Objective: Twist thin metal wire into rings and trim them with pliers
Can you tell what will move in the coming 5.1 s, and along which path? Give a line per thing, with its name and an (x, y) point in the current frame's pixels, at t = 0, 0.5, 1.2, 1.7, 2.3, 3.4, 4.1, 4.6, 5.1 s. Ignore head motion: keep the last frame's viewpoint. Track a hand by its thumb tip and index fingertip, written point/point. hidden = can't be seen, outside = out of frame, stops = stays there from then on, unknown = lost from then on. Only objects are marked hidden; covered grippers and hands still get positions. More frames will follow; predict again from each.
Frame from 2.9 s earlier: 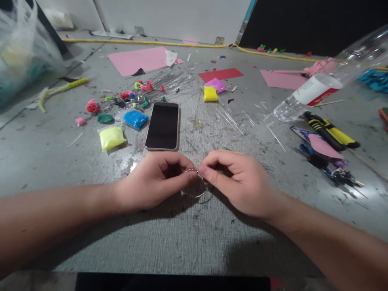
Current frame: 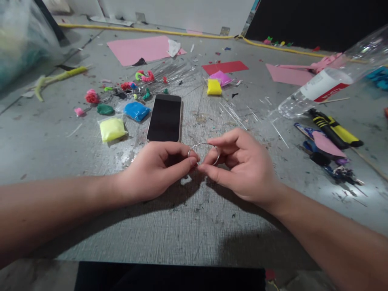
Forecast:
thin metal wire ring: (203, 155) (203, 151) (199, 166) (202, 170) (198, 175) (197, 170) (187, 168) (184, 165) (179, 155)
yellow and black pliers: (332, 128) (332, 128) (332, 128) (332, 128) (332, 128) (332, 128) (326, 121) (316, 117) (294, 110)
left hand: (200, 161)/(196, 172) (198, 158)/(196, 163) (200, 157)/(194, 156) (200, 166)/(196, 161) (201, 171)/(199, 161) (204, 168)/(200, 168) (197, 162)/(190, 165) (197, 163)/(191, 166) (191, 152)/(185, 159)
right hand: (201, 169)/(211, 147) (201, 159)/(209, 154) (211, 161)/(199, 158) (205, 164)/(200, 161) (200, 159)/(202, 156) (202, 156)/(202, 167) (317, 121)/(341, 123) unknown

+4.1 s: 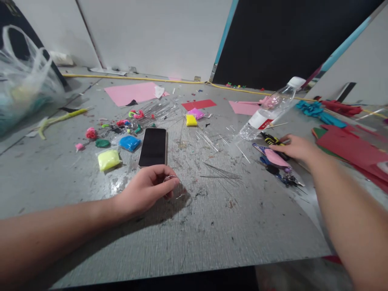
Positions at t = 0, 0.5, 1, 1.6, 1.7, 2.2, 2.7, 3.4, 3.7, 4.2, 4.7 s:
thin metal wire ring: (173, 188) (171, 185) (167, 178) (168, 176) (167, 175) (166, 171) (166, 166) stops
yellow and black pliers: (274, 143) (260, 143) (234, 144) (249, 128) (251, 129) (212, 164) (210, 170) stops
left hand: (181, 182)/(176, 185) (181, 183)/(177, 185) (176, 175)/(172, 180) (175, 173)/(171, 176) (174, 170)/(169, 173) (169, 165)/(172, 169) (169, 165)/(174, 170) (167, 164)/(171, 166) stops

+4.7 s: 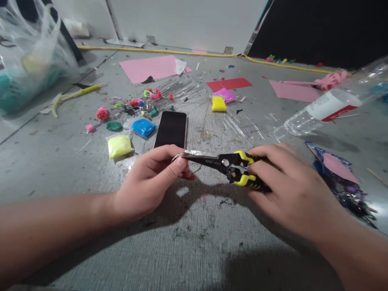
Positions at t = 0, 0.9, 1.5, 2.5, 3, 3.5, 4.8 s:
thin metal wire ring: (187, 163) (190, 167) (190, 165) (172, 209) (180, 207) (185, 186) (193, 174)
yellow and black pliers: (234, 167) (236, 165) (235, 165) (237, 186) (243, 187) (246, 174) (246, 152)
left hand: (190, 160)/(189, 163) (194, 168)/(195, 172) (192, 166)/(192, 173) (194, 198)/(197, 194) (201, 196)/(204, 192) (201, 183)/(202, 187) (197, 163)/(195, 169)
right hand: (249, 178)/(250, 184) (254, 173)/(253, 181) (252, 174)/(248, 184) (249, 181)/(248, 188) (249, 176)/(234, 162) (246, 174)/(240, 163) (240, 165)/(257, 173)

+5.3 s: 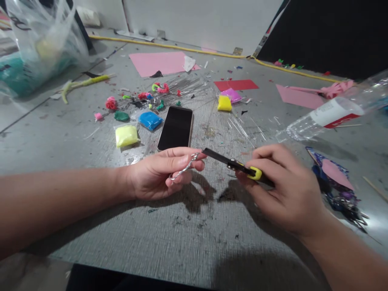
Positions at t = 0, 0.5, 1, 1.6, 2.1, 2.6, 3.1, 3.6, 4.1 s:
thin metal wire ring: (185, 167) (186, 160) (189, 148) (196, 155) (178, 151) (176, 164) (174, 158) stops
yellow and black pliers: (241, 168) (270, 157) (249, 141) (251, 140) (245, 156) (245, 163) (238, 168) stops
left hand: (199, 158)/(199, 158) (199, 153)/(199, 154) (202, 149)/(215, 157) (204, 175)/(215, 152) (199, 152)/(193, 162) (211, 172)/(202, 175) (204, 163)/(192, 180) (199, 175)/(191, 180) (202, 170)/(200, 174)
right hand: (242, 173)/(246, 176) (243, 168)/(253, 175) (241, 168)/(247, 174) (239, 174)/(240, 168) (252, 173)/(265, 175) (251, 177)/(261, 177) (245, 178)/(251, 178) stops

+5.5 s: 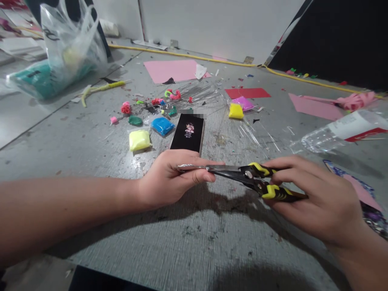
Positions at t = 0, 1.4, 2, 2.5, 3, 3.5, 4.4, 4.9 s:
thin metal wire ring: (193, 167) (193, 189) (190, 216) (189, 219) (188, 205) (192, 180) (201, 172) (201, 166)
yellow and black pliers: (257, 178) (265, 188) (271, 202) (272, 204) (270, 199) (256, 168) (240, 168) (246, 179)
left hand: (221, 178)/(229, 174) (218, 194)/(242, 184) (214, 203)/(232, 193) (215, 206)/(237, 199) (217, 204)/(242, 197) (226, 194)/(227, 188) (219, 179)/(225, 179) (216, 171)/(213, 179)
right hand: (267, 184)/(273, 187) (276, 184)/(283, 196) (285, 192)/(288, 203) (282, 197)/(289, 206) (281, 195)/(283, 201) (248, 179)/(260, 164) (252, 183)/(250, 175) (242, 201)/(242, 202)

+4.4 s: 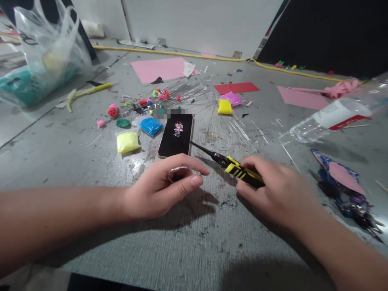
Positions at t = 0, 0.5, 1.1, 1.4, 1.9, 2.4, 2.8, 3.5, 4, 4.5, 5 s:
thin metal wire ring: (185, 171) (185, 166) (189, 174) (182, 164) (178, 156) (174, 161) (174, 159) (179, 152) (179, 146) (185, 154) (181, 146)
yellow and black pliers: (229, 164) (233, 175) (233, 170) (233, 172) (236, 181) (248, 180) (254, 179) (266, 174) (265, 171) (269, 174) (261, 172)
left hand: (202, 178)/(209, 177) (200, 170)/(197, 177) (206, 182)/(204, 185) (200, 171)/(196, 177) (200, 164)/(201, 171) (195, 164)/(201, 173) (194, 166)/(202, 172) (198, 158)/(210, 160) (197, 157)/(210, 143) (190, 153)/(215, 151) (200, 156)/(214, 154)
right hand: (240, 178)/(237, 170) (229, 197)/(230, 197) (238, 189)/(240, 195) (233, 192)/(238, 193) (243, 197)/(239, 199) (257, 189)/(269, 199) (261, 187)/(278, 198) (277, 181)/(281, 186) (278, 183)/(273, 187) (280, 188)/(285, 185) (280, 185)/(278, 186)

